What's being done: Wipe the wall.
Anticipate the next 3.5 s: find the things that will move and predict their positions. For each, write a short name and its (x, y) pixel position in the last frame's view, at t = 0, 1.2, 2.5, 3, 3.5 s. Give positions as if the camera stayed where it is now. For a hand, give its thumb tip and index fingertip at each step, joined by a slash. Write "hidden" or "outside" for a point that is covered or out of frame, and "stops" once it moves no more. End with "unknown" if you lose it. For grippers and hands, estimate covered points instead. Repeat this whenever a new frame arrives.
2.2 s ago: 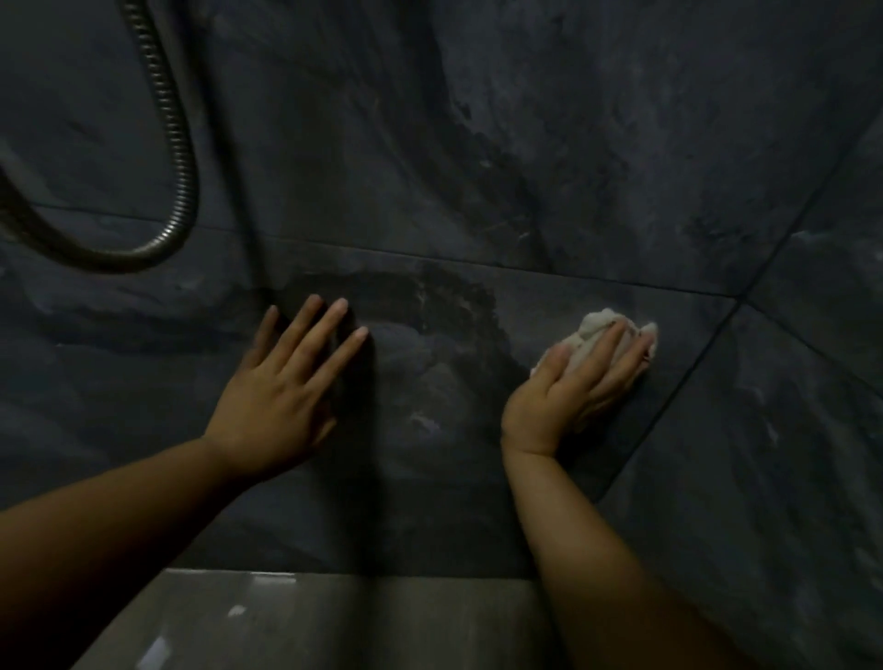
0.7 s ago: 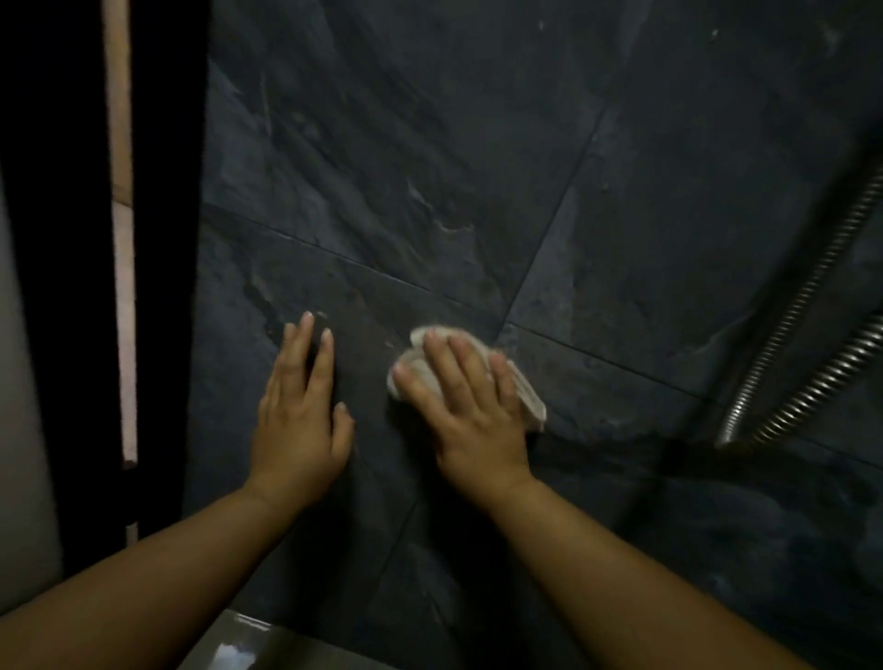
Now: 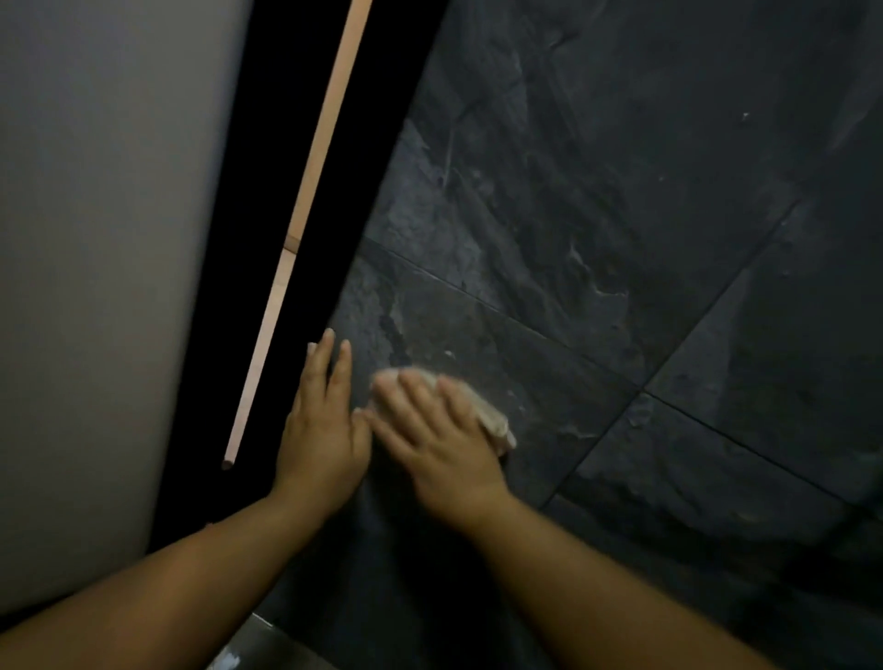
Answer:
white cloth: (448, 403) (426, 601) (590, 595) (703, 574) (817, 622)
left hand: (360, 406)/(343, 344) (355, 497)/(324, 445) (527, 567)/(511, 496) (578, 608)/(573, 538) (651, 664)/(660, 591)
right hand: (414, 452)/(381, 401) (413, 657)/(399, 627) (564, 644)/(524, 591) (661, 598)/(661, 548) (777, 641)/(796, 604)

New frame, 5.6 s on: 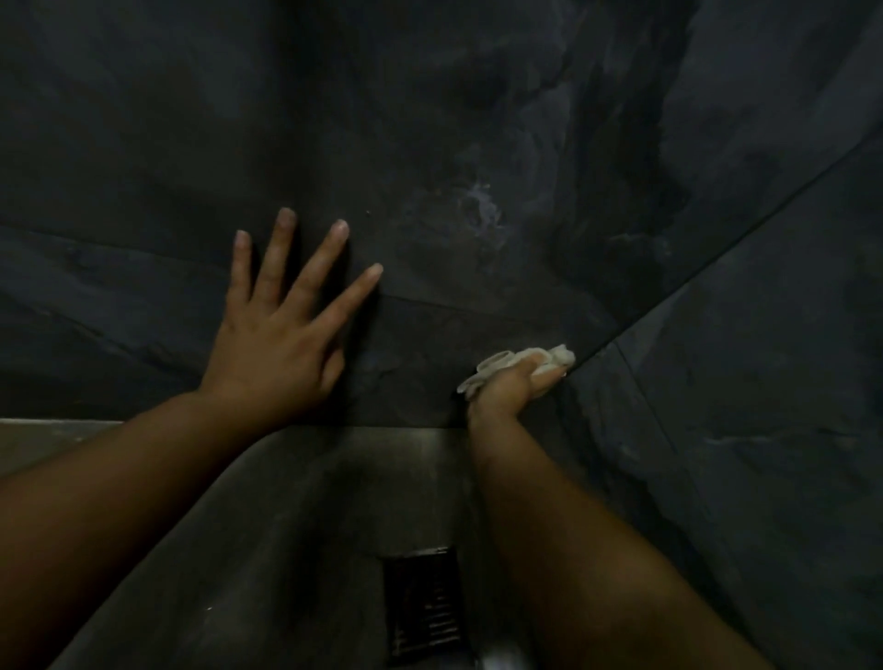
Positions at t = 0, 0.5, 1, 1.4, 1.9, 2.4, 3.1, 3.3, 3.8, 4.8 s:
white cloth: (516, 367) (422, 346) (302, 318) (151, 150) outside outside outside (51, 358) outside hidden
left hand: (345, 335)/(372, 254) (256, 350)/(283, 258) (52, 305)/(33, 168) outside outside outside outside outside outside unknown

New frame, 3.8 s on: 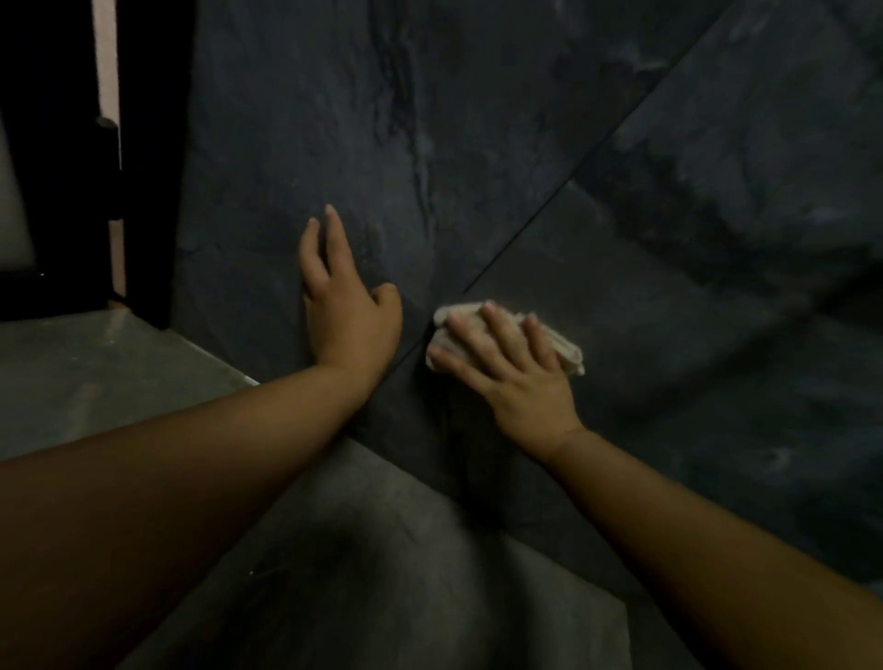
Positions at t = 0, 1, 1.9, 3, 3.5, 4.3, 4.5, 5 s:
white cloth: (504, 336) outside outside hidden hidden hidden hidden hidden
left hand: (381, 281)/(322, 207) (396, 134)/(320, 35) outside unknown
right hand: (480, 371)/(441, 335) outside unknown

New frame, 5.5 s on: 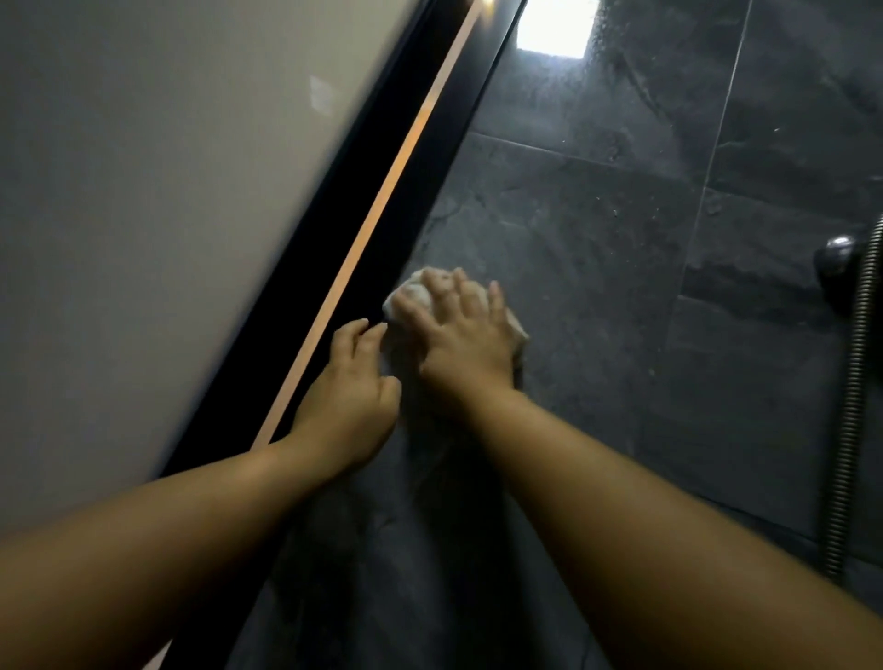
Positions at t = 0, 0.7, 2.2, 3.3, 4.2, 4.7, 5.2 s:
white cloth: (453, 312) (688, 336) (781, 393) (783, 316) (881, 303) (717, 332) (656, 306)
metal shower hose: (851, 401) (851, 401) (695, 330) (639, 279) (721, 371) outside outside
left hand: (397, 373)/(384, 320) (611, 370)/(588, 323) (743, 314)/(734, 305) (700, 272)/(715, 247) (762, 390)/(723, 353) (621, 355)/(612, 287) (581, 292)/(566, 263)
right hand: (414, 335)/(396, 279) (635, 343)/(649, 296) (730, 422)/(723, 366) (742, 312)/(735, 270) (867, 339)/outside (678, 337)/(663, 286) (629, 339)/(606, 292)

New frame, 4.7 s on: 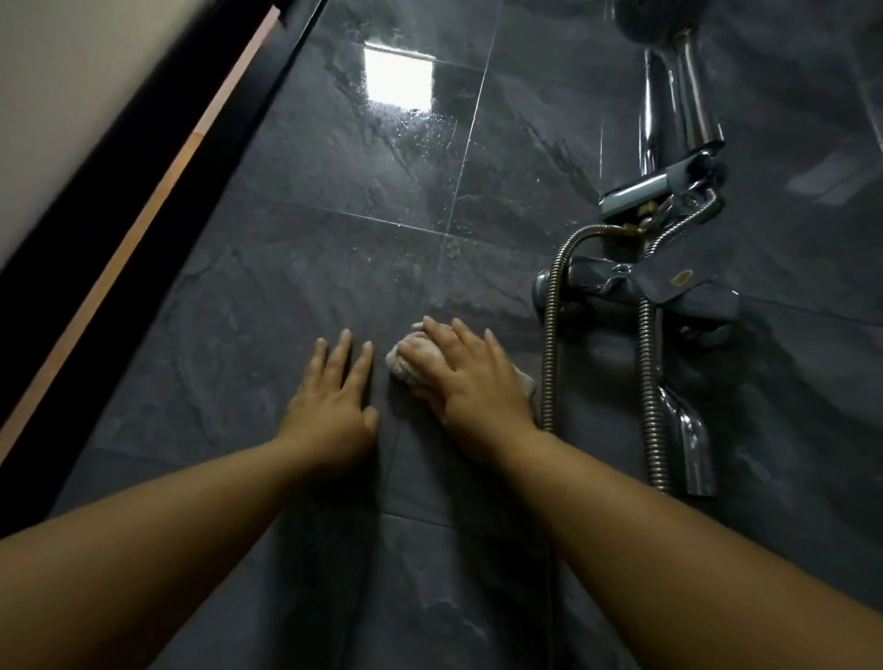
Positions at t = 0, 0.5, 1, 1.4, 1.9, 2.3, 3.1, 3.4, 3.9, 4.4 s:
white cloth: (448, 365) (413, 344) (436, 281) (349, 289) (329, 189) (335, 226) (493, 218) (532, 194) (548, 185) (561, 185)
left hand: (376, 396)/(366, 331) (314, 342)/(315, 313) (335, 266)/(311, 248) (258, 263)/(240, 249) (233, 191)/(222, 174) (282, 161)/(272, 176) (440, 208)/(455, 192) (447, 224)/(455, 202) (443, 225)/(453, 197) (449, 229)/(457, 205)
right hand: (415, 373)/(401, 327) (386, 378)/(365, 335) (398, 293)/(396, 246) (328, 306)/(304, 274) (303, 201)/(289, 177) (313, 233)/(289, 237) (467, 237)/(485, 205) (509, 197)/(539, 187) (534, 182)/(566, 178) (544, 185)/(578, 175)

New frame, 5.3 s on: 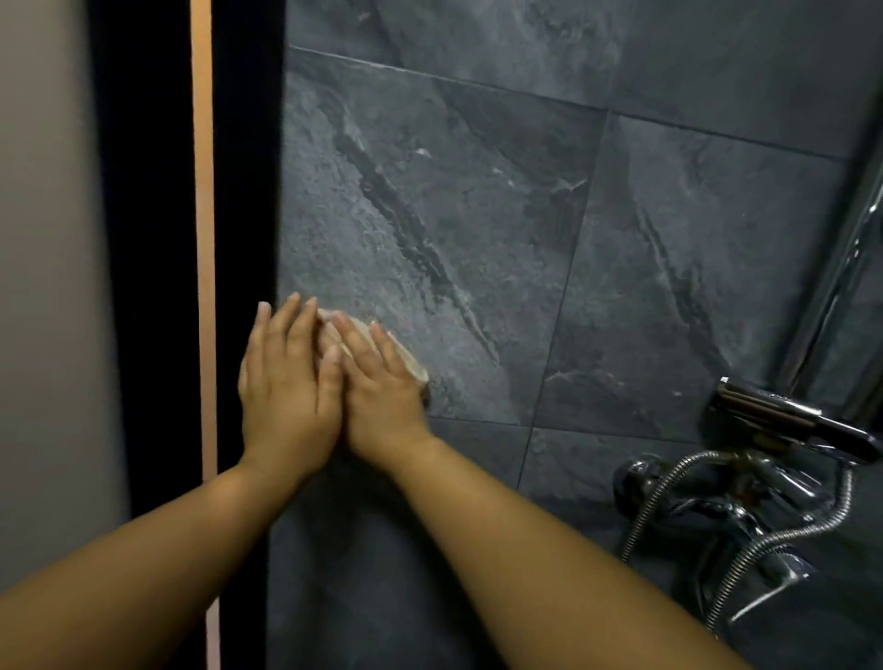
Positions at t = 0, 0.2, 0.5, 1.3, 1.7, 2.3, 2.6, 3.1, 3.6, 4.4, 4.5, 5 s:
white cloth: (373, 352) (512, 322) (593, 292) (677, 347) (744, 373) (772, 415) (740, 371) (716, 355) (655, 364) (702, 364) (688, 377) (707, 328)
chrome shower head holder: (793, 419) (793, 419) (793, 419) (793, 419) (854, 437) hidden hidden hidden (770, 417) stops
left hand: (332, 347)/(308, 302) (394, 349)/(361, 301) (463, 368)/(426, 306) (647, 367)/(619, 317) (651, 386)/(641, 307) (645, 387)/(637, 306) (650, 388)/(639, 307) (637, 373)/(630, 307) (634, 366)/(622, 312) (620, 338)/(627, 284) stops
right hand: (333, 378)/(317, 332) (490, 351)/(489, 298) (545, 302)/(586, 270) (678, 381)/(669, 327) (726, 414)/(719, 362) (759, 447)/(761, 399) (701, 399)/(730, 356) (701, 341)/(721, 320) (635, 371)/(673, 342) (697, 363)/(745, 357) (687, 377)/(735, 372) (702, 318)/(753, 306)

